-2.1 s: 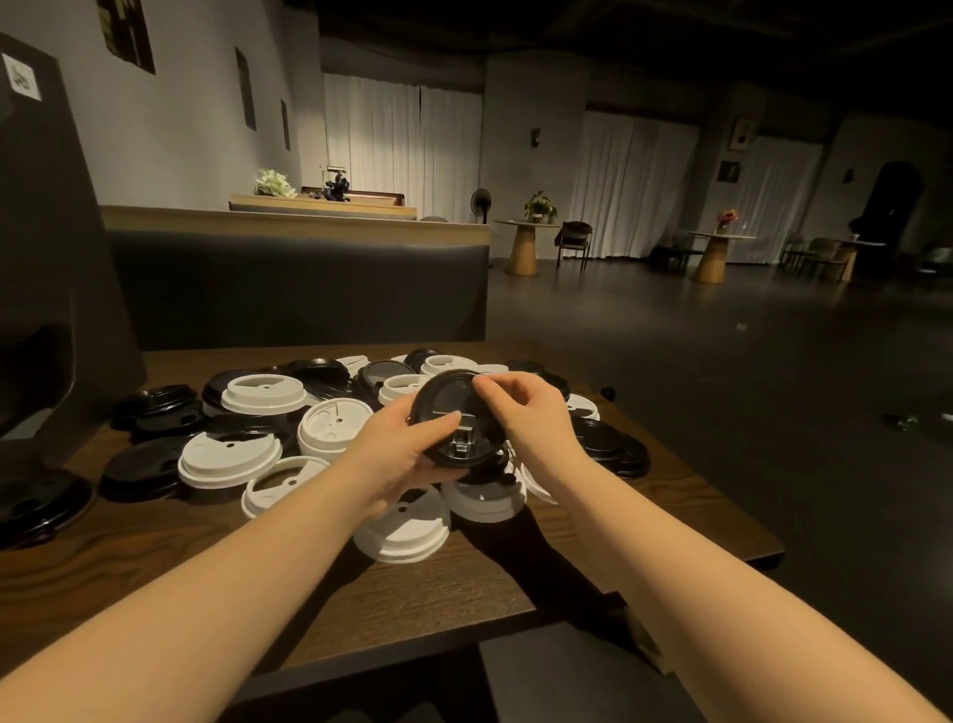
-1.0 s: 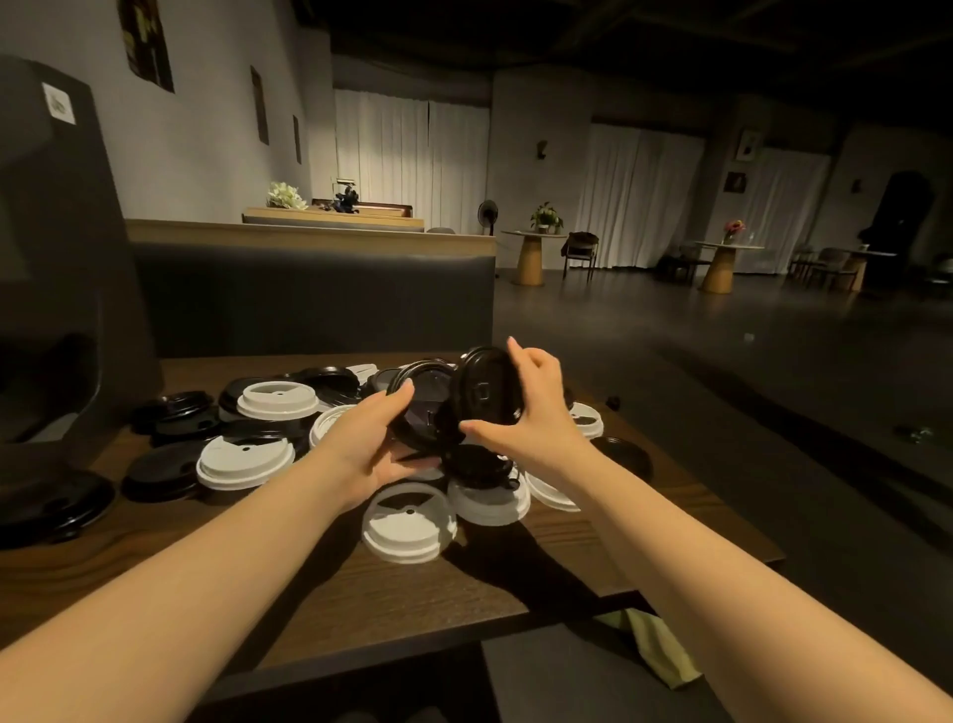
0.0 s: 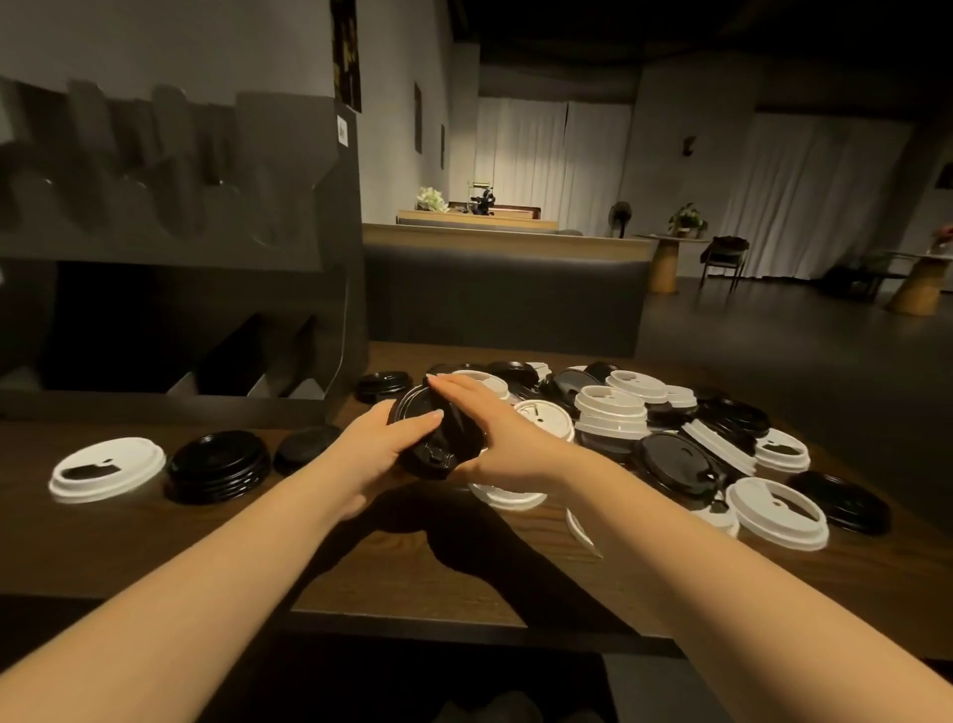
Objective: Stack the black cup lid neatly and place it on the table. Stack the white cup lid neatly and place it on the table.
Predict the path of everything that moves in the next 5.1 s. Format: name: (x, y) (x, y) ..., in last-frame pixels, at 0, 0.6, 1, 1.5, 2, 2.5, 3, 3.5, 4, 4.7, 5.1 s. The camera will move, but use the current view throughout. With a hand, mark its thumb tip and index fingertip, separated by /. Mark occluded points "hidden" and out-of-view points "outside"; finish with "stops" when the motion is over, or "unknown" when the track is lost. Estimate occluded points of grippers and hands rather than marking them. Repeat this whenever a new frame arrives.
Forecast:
stack of black cup lids: (433, 431) (385, 416) (351, 412) (255, 360) (234, 382) (218, 385) (223, 428) (222, 435) (222, 448) (210, 448) (210, 448)
left hand: (445, 417)/(436, 405) (381, 413)/(380, 410) (339, 413)/(344, 409) (225, 359)/(241, 352) (201, 353)/(211, 319) (187, 381)/(194, 386) (191, 408)/(172, 443) (190, 424)/(185, 443) (198, 443)/(187, 465) (305, 367)/(315, 372) (452, 421)/(404, 435)
right hand: (443, 468)/(428, 373) (387, 432)/(394, 403) (367, 395)/(355, 412) (275, 374)/(298, 348) (244, 349)/(265, 326) (235, 373)/(252, 355) (230, 414)/(256, 393) (228, 417)/(241, 394) (229, 432)/(230, 421) (359, 350)/(352, 372) (470, 431)/(498, 444)

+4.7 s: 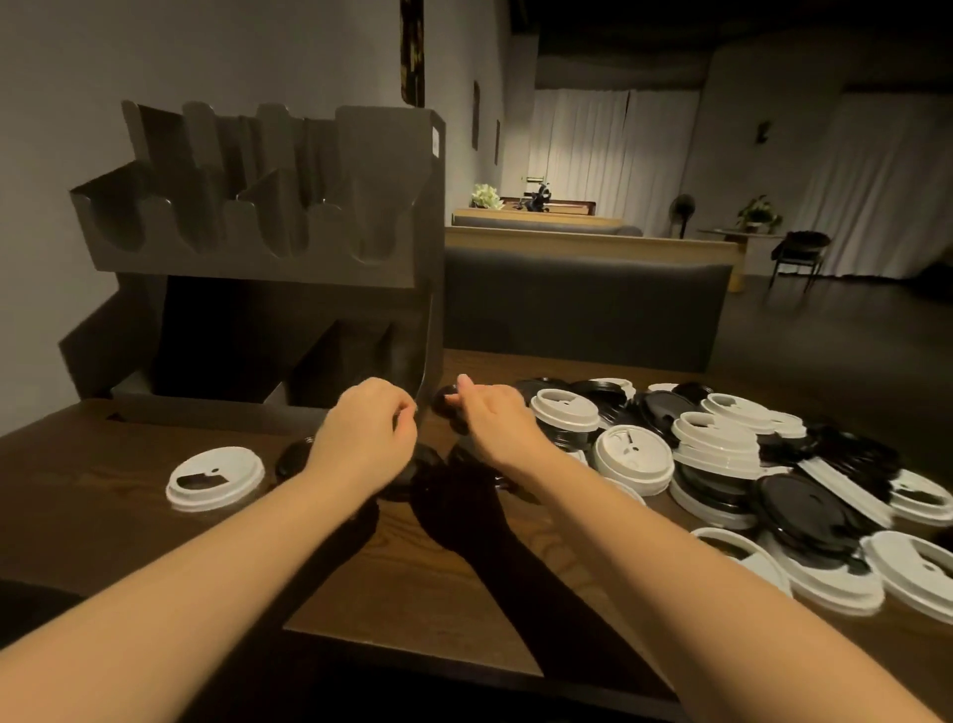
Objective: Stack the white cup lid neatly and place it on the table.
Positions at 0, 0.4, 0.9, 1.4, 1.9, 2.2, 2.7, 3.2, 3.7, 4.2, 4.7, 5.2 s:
stack of white cup lids: (550, 467) (544, 468) (529, 446) (610, 417) (591, 419) (590, 419) (603, 414) (602, 413) (604, 417) (495, 407) (226, 396) (207, 475)
white cup lid: (608, 514) (608, 514) (628, 461) (627, 420) hidden hidden hidden hidden hidden hidden hidden hidden
white cup lid: (716, 437) (716, 437) (716, 437) (716, 437) (710, 432) (624, 413) (619, 410) hidden hidden hidden hidden hidden
left hand: (408, 399)/(416, 402) (547, 454)/(493, 462) (539, 463)/(517, 415) (641, 421)/(631, 412) (579, 399)/(583, 406) (565, 400)/(600, 404) (577, 396)/(608, 404) (556, 405)/(603, 404) (576, 392)/(577, 396) (478, 409)/(482, 415) (194, 375)/(192, 406) (174, 445)/(152, 492)
right hand: (461, 382)/(448, 401) (574, 471)/(597, 481) (617, 473)/(640, 434) (600, 444)/(649, 391) (689, 425)/(724, 425) (601, 417)/(654, 384) (589, 411)/(626, 401) (586, 415)/(644, 386) (630, 410)/(632, 389) (524, 385)/(519, 375) (246, 395)/(267, 363) (231, 456)/(239, 458)

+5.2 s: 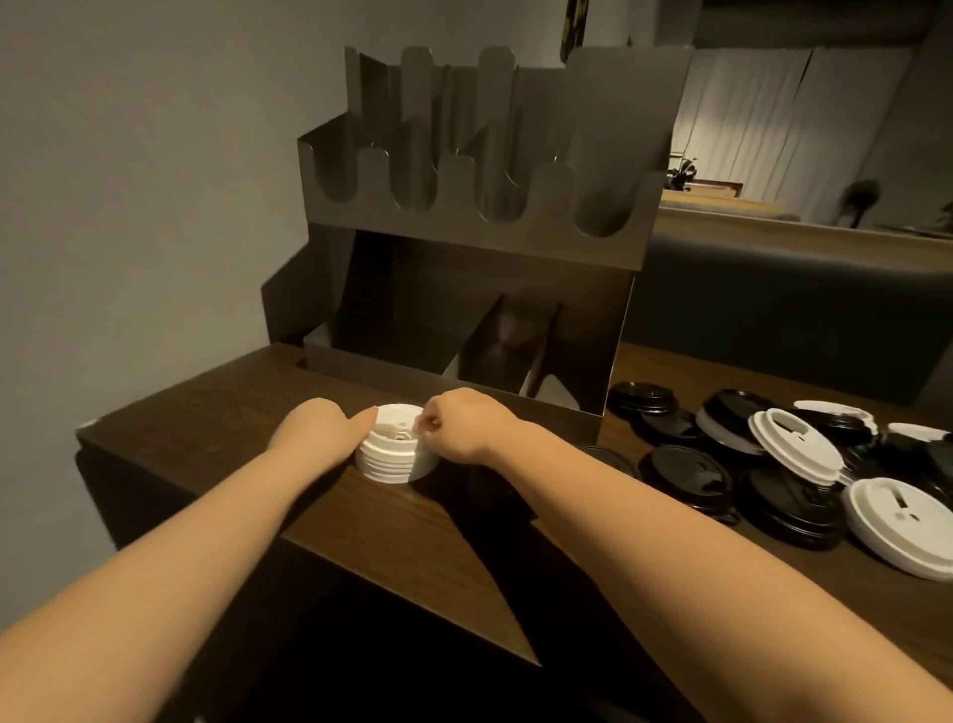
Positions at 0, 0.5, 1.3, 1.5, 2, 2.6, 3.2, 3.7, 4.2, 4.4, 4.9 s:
stack of white cup lids: (902, 526) (902, 526) (902, 526) (902, 526) (930, 531) (929, 486) outside outside outside outside outside
left hand: (366, 401)/(343, 444) (360, 418)/(355, 422) (833, 486)/(818, 500) outside (933, 529)/(850, 484) (900, 479)/(908, 462) (948, 488)/outside outside outside outside outside
right hand: (421, 423)/(422, 425) (418, 434)/(425, 437) (883, 490)/(837, 493) outside outside outside outside (948, 572)/outside outside outside outside

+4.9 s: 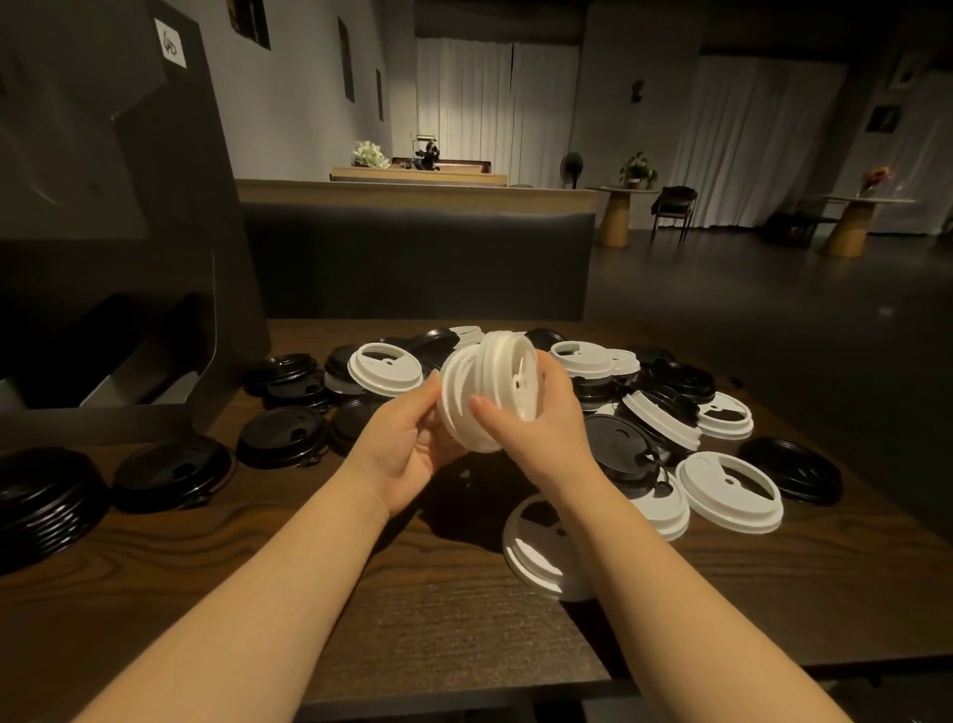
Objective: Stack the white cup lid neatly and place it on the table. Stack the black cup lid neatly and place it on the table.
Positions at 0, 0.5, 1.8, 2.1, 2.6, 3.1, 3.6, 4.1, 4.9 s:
stack of white cup lids: (479, 395) (480, 380) (461, 397) (456, 392) (411, 346) (103, 326) outside outside outside
left hand: (442, 372)/(475, 370) (493, 434)/(498, 388) (420, 365)/(467, 375) (389, 359)/(460, 373) (378, 307)/(412, 331) (105, 326)/(110, 339) outside outside (195, 341)/(197, 319)
right hand: (455, 405)/(503, 346) (446, 407)/(506, 345) (429, 435)/(491, 371) (419, 432)/(490, 365) (439, 347)/(437, 355) (151, 334)/(186, 319) outside outside (303, 348)/(299, 292)

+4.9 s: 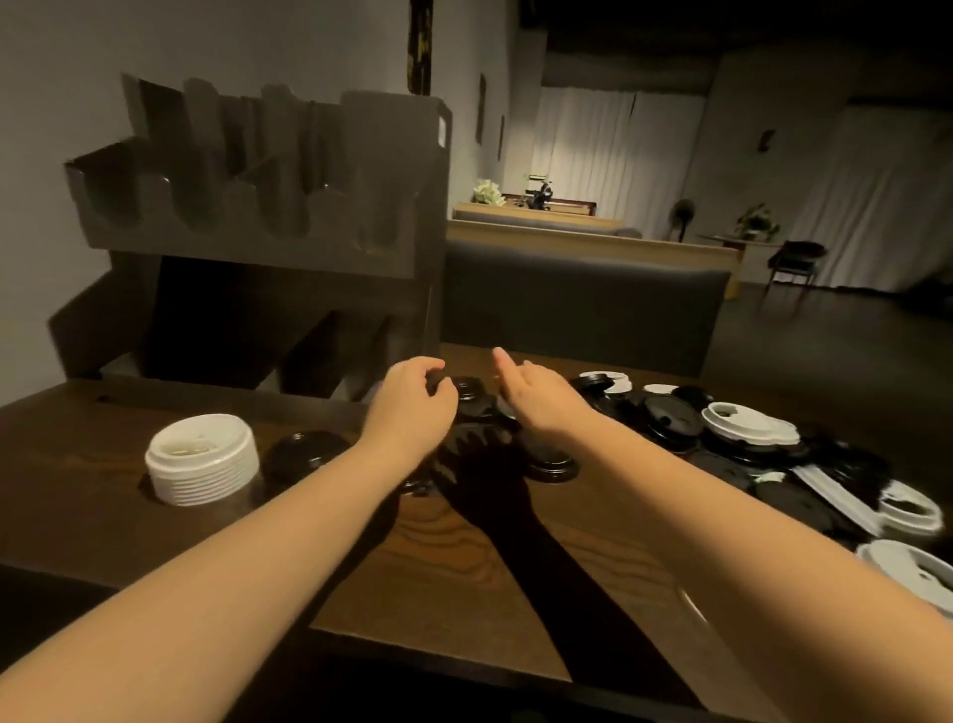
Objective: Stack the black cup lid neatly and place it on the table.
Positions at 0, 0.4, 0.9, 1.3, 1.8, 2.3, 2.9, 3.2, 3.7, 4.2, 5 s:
stack of black cup lids: (718, 470) (718, 470) (717, 485) (707, 476) (644, 430) (701, 479) (669, 443) (618, 418) (590, 402) (628, 414) (654, 419)
black cup lid: (797, 507) (797, 507) (822, 530) (822, 483) (757, 436) (732, 481) hidden hidden hidden hidden hidden
left hand: (446, 374)/(439, 355) (611, 405)/(594, 385) (730, 472)/(670, 432) (681, 463)/(667, 431) (620, 417)/(592, 401) (677, 451)/(688, 449) (647, 421)/(650, 421) (619, 422)/(609, 412) (577, 386)/(563, 394) (620, 396)/(624, 393) (620, 396)/(640, 396)
right hand: (513, 389)/(509, 341) (764, 404)/(765, 444) (779, 529)/(782, 473) (824, 456)/(828, 430) (787, 427)/(783, 409) (737, 451)/(730, 430) (706, 454)/(708, 425) (714, 420)/(719, 407) (649, 419)/(692, 399) (645, 459)/(685, 376) (651, 463)/(666, 375)

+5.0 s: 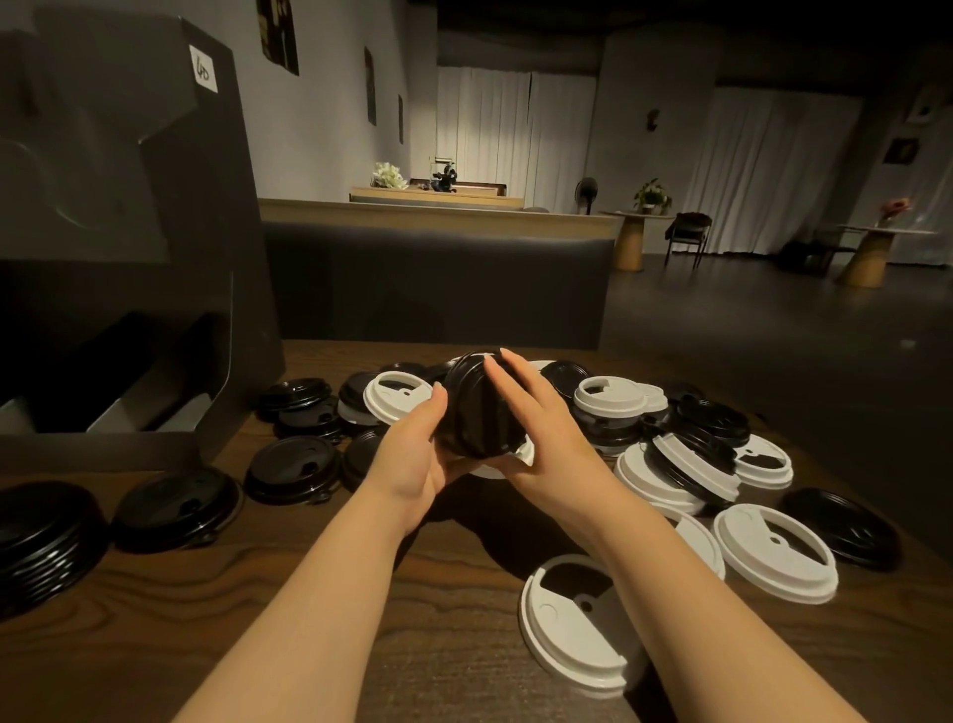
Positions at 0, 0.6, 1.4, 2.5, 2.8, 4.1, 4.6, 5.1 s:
stack of black cup lids: (479, 405) (471, 400) (494, 424) (475, 425) (394, 387) (223, 504) (227, 525) (203, 533)
left hand: (441, 383)/(472, 380) (467, 408)/(467, 391) (481, 423)/(472, 396) (471, 418)/(459, 401) (382, 388)/(365, 387) (118, 453)/(179, 468) (166, 482)/(186, 461) (153, 493)/(175, 472)
right hand: (485, 458)/(483, 352) (484, 432)/(532, 349) (514, 393)/(526, 349) (505, 412)/(514, 376) (414, 406)/(443, 383) (215, 435)/(213, 446) (211, 467)/(210, 479) (213, 480)/(218, 519)

